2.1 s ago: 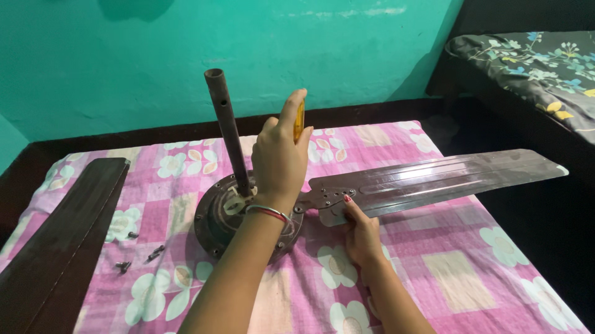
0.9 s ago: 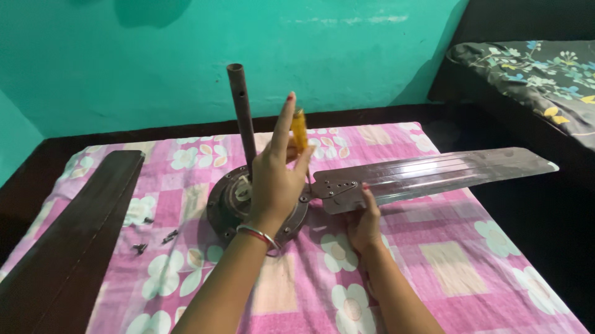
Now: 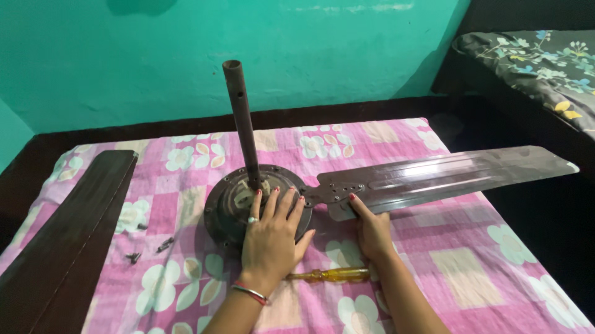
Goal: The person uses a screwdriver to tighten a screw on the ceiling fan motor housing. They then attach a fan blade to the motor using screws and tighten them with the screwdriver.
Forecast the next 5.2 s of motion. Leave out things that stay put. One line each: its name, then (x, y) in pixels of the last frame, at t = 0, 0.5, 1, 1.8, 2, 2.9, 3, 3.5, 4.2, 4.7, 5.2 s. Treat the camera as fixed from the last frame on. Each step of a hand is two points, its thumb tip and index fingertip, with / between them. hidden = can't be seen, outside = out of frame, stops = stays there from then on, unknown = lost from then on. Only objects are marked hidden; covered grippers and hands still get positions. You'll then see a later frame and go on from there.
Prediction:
yellow-handled screwdriver: (337, 275) (337, 275) (337, 275) (337, 275) (337, 275) (337, 275) (337, 275) (337, 275) (337, 275) (345, 274) (273, 204)
small dark screw: (169, 242) (169, 242) (169, 242) (169, 242) (169, 242) (164, 243) (163, 243) (159, 243) (316, 209) (332, 204) (304, 200)
left hand: (313, 232)/(301, 197) (311, 229)/(302, 199) (310, 230)/(301, 201) (310, 230)/(297, 202) (274, 228)/(271, 215) (119, 239)/(120, 230) (117, 239)/(117, 230) (125, 239)/(123, 232) (242, 269)/(248, 255) (329, 282)/(333, 275) (278, 221)/(274, 172)
right hand: (355, 199)/(356, 191) (356, 199)/(356, 193) (356, 201)/(354, 195) (356, 199)/(405, 198) (328, 202)/(377, 175) (174, 254)/(158, 244) (176, 250)/(159, 244) (167, 250)/(159, 239) (323, 210)/(319, 208) (339, 210)/(335, 197) (310, 206)/(305, 194)

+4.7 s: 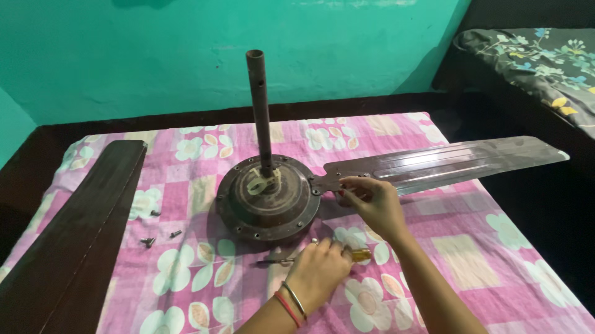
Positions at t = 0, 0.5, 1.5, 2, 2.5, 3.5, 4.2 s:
yellow-handled screwdriver: (351, 255) (289, 183) (289, 140) (305, 127) (308, 124) (318, 121) (323, 119)
small dark screw: (338, 188) (312, 185) (307, 187) (311, 188) (312, 187) hidden hidden
left hand: (336, 263)/(340, 256) (292, 200)/(291, 152) (298, 153)/(278, 106) (315, 139)/(296, 96) (315, 136)/(297, 92) (328, 126)/(318, 83) (331, 124)/(325, 80)
right hand: (346, 194)/(342, 182) (318, 191)/(312, 179) (313, 192)/(310, 183) (310, 192)/(313, 184) (310, 192)/(314, 184) stops

